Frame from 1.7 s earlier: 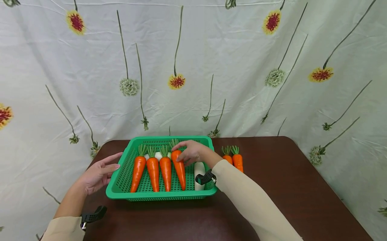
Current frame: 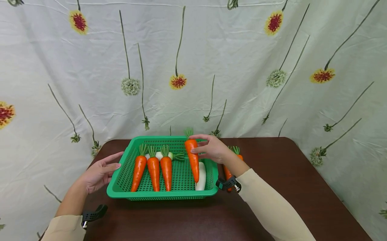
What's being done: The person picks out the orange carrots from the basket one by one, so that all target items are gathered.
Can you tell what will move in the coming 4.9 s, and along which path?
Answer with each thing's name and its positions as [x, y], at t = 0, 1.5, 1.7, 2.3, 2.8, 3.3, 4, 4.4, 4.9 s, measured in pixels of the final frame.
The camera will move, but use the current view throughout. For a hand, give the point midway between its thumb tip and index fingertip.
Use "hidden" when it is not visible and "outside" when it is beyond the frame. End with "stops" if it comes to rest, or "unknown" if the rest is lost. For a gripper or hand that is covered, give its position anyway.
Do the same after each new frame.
orange carrot: [193, 157] [231, 159] [234, 160] [243, 164] [248, 167] [250, 169] stops
right hand: [183, 144] [222, 145] [225, 147] [235, 151] [239, 155] [239, 157] stops

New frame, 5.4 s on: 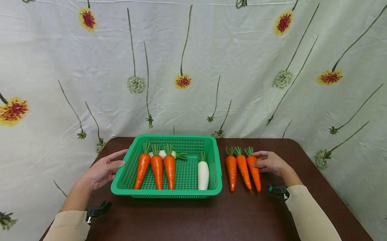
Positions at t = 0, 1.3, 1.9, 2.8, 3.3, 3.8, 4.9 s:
right hand: [243, 160] [244, 158] [244, 157] [226, 145] [209, 146] [191, 148] [163, 152]

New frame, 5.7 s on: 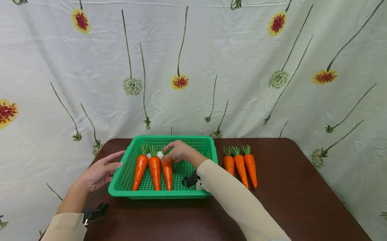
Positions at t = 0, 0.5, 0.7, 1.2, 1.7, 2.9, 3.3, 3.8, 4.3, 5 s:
orange carrot: [167, 172] [168, 172] [168, 172] [168, 172] [169, 171] [172, 166] [175, 165] [180, 161] [189, 158] [204, 156]
right hand: [155, 157] [155, 162] [155, 162] [155, 162] [156, 162] [161, 153] [162, 153] [169, 147] [179, 144] [195, 142]

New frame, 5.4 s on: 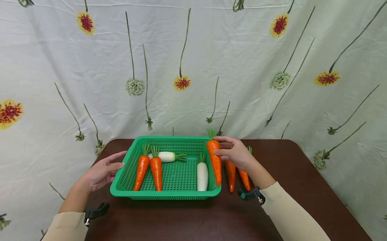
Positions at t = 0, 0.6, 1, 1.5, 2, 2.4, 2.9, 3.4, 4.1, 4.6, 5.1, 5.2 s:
orange carrot: [215, 160] [229, 166] [237, 165] [248, 166] [258, 167] [262, 169] stops
right hand: [206, 144] [221, 150] [228, 151] [240, 152] [248, 153] [253, 155] [254, 158] stops

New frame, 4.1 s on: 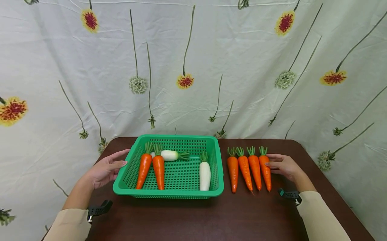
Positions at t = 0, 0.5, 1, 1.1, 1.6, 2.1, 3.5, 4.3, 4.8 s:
right hand: [257, 159] [257, 159] [257, 159] [257, 159] [257, 153] [248, 150] [197, 152] [168, 152] [157, 153]

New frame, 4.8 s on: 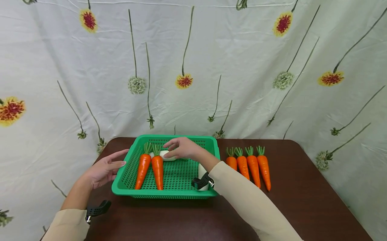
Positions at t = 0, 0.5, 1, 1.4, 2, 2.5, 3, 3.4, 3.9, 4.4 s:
orange carrot: [158, 171] [158, 171] [159, 171] [158, 171] [159, 171] [160, 170] [162, 169] [165, 168] [170, 161] [180, 159]
right hand: [156, 153] [151, 154] [148, 159] [147, 160] [146, 162] [148, 161] [150, 160] [153, 158] [158, 150] [168, 146]

